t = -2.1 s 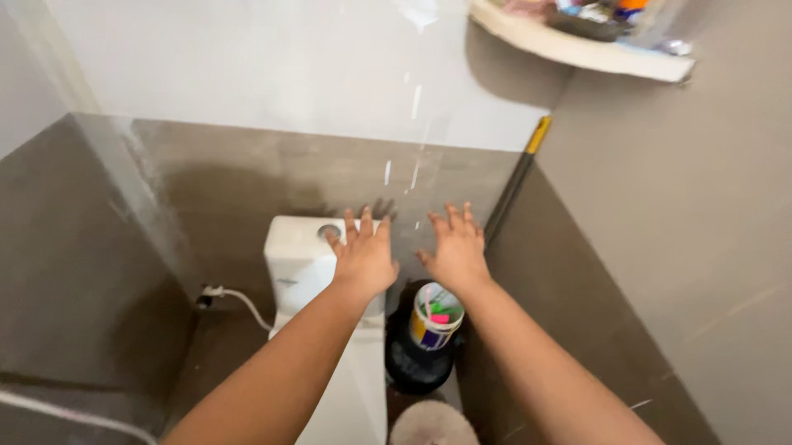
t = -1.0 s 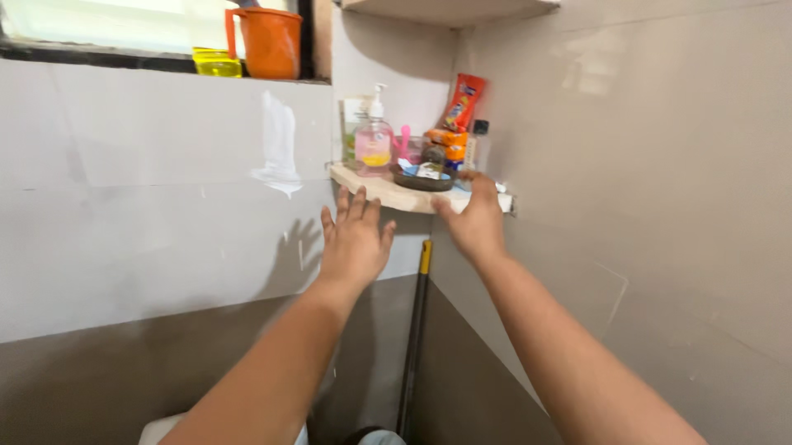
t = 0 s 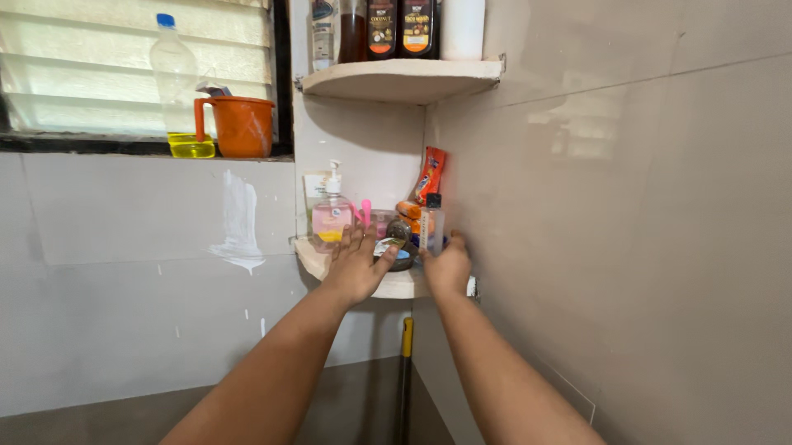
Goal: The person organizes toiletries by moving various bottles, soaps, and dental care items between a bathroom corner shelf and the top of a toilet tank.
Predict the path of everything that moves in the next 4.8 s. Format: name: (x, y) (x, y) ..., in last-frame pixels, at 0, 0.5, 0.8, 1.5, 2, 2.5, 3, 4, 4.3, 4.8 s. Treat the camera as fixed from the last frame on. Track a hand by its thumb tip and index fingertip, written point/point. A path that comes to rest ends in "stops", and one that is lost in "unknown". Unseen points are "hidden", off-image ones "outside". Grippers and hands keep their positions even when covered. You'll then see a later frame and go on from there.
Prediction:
clear bottle with black cap: (432, 225) (460, 230) (487, 246) (274, 243) (200, 290) (127, 350) outside outside outside outside
round soap dish with sachets and scrubber: (395, 255) (395, 255) (395, 255) (377, 254) (365, 256) (315, 270) (158, 394) outside outside outside
left hand: (395, 250)/(372, 225) (405, 248)/(382, 223) (396, 255)/(377, 226) (287, 258)/(279, 249) (213, 306)/(202, 293) (147, 364)/(133, 354) outside outside outside outside
right hand: (423, 251)/(454, 232) (451, 250)/(468, 248) (474, 260)/(496, 251) (377, 260)/(390, 246) (381, 273)/(389, 262) (333, 289)/(342, 278) (197, 418)/(206, 406) outside outside outside

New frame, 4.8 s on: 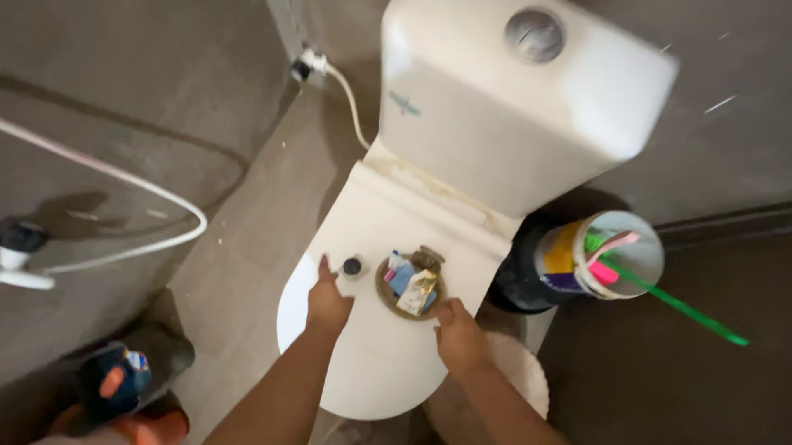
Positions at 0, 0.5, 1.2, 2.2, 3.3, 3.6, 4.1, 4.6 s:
left hand: (350, 299)/(326, 257) (472, 362)/(460, 347) unknown
right hand: (438, 327)/(435, 311) outside unknown

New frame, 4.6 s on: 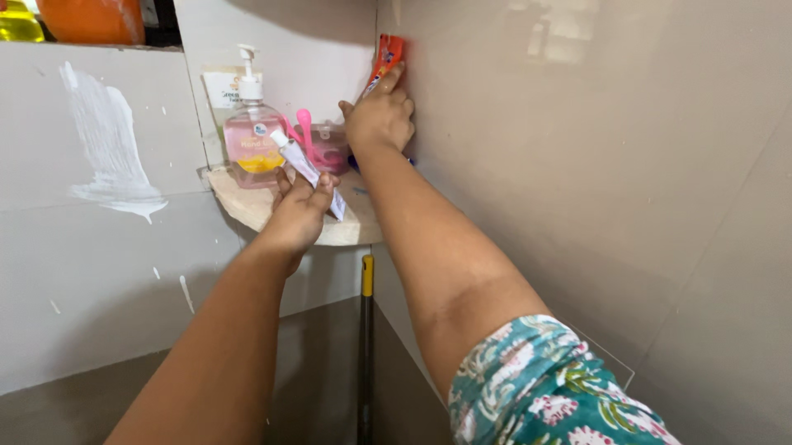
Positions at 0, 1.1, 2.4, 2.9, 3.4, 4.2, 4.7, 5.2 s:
white toothpaste tube: (307, 172) (283, 184) outside outside outside hidden hidden hidden
orange Tide detergent packet: (385, 62) (360, 170) outside outside outside outside hidden hidden
left hand: (326, 178)/(336, 180) (307, 190)/(308, 184) outside outside outside (161, 323)/(130, 272) (379, 178)/(347, 143) (408, 120)/(359, 87)
right hand: (339, 107)/(407, 62) (386, 156)/(398, 150) outside outside outside (256, 307)/(257, 267) (390, 199)/(415, 166) (400, 231)/(425, 163)

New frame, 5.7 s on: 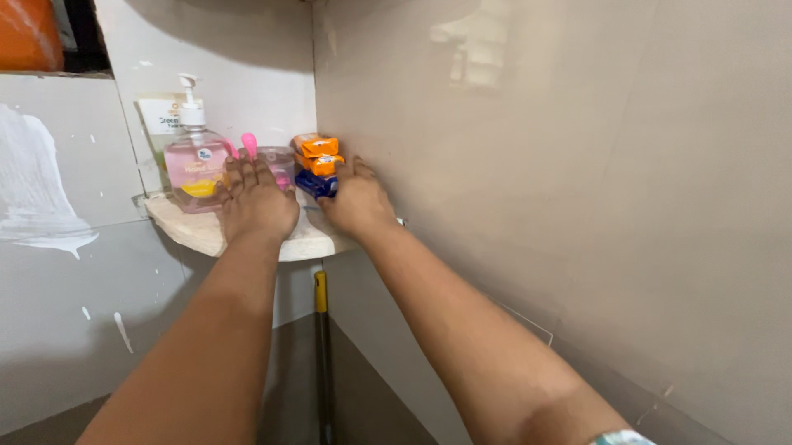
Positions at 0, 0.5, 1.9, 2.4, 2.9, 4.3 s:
orange soap packs: (317, 155) (317, 155) (326, 152) (321, 150) (320, 159) (262, 152)
blue Rin soap bar: (316, 183) (316, 183) hidden hidden hidden (283, 226)
left hand: (290, 188)/(253, 157) (293, 185)/(257, 160) (293, 185)/(261, 165) (291, 186)/(262, 164) (290, 186)/(259, 171) (262, 158)/(230, 148)
right hand: (320, 201)/(342, 158) (304, 191)/(339, 141) (302, 189)/(317, 140) (296, 183)/(310, 145) (300, 184)/(315, 139) (266, 200)/(278, 164)

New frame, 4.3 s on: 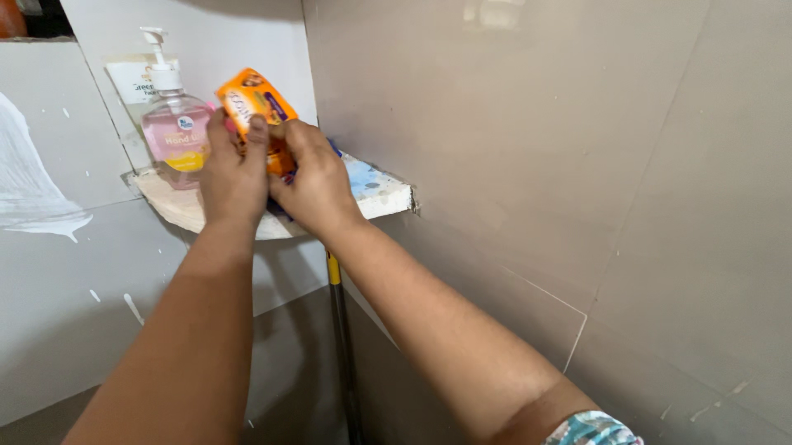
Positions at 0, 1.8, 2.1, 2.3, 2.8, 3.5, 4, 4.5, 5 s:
orange soap packs: (257, 114) outside outside outside outside outside outside outside hidden
blue Rin soap bar: (282, 198) hidden (156, 373) outside outside outside outside outside hidden
left hand: (258, 121)/(225, 112) outside outside outside outside outside outside outside (216, 198)/(152, 149)
right hand: (266, 169)/(275, 126) (213, 251)/(240, 202) (120, 444)/(149, 364) outside outside outside outside outside (294, 167)/(343, 107)

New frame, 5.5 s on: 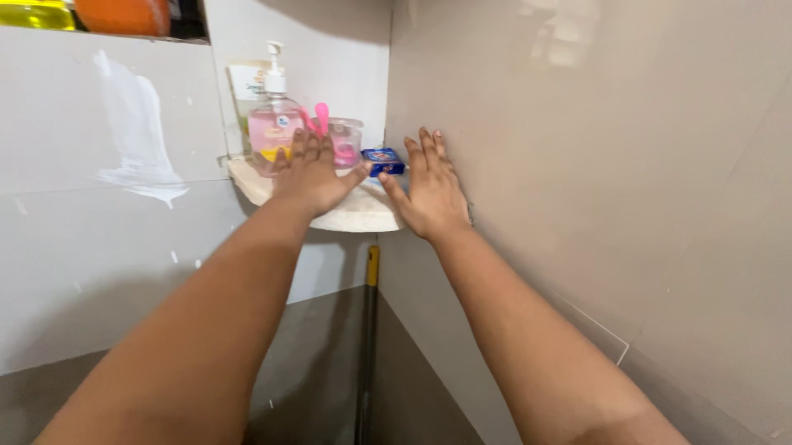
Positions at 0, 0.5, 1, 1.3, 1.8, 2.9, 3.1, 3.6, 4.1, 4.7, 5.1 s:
blue Rin soap bar: (384, 162) (384, 162) (365, 166) (365, 150) (362, 178) (332, 191) (327, 193) (110, 290) outside outside outside
pink hand wash pump bottle: (275, 127) (275, 127) (275, 127) (275, 127) (275, 127) (287, 130) (277, 121) (202, 187) (50, 440) outside outside
left hand: (367, 167)/(324, 133) (362, 172)/(318, 139) (364, 173)/(322, 140) (357, 191)/(329, 135) (354, 193)/(346, 171) (342, 188)/(336, 159) (321, 201)/(319, 178) (92, 300)/(88, 282) outside outside outside
right hand: (381, 177)/(412, 139) (372, 157)/(388, 130) (367, 177)/(382, 165) (372, 152)/(390, 150) (316, 113)/(346, 75) (279, 153)/(303, 104) (269, 140)/(293, 91) (195, 177)/(215, 156) (44, 443)/(66, 394) outside outside

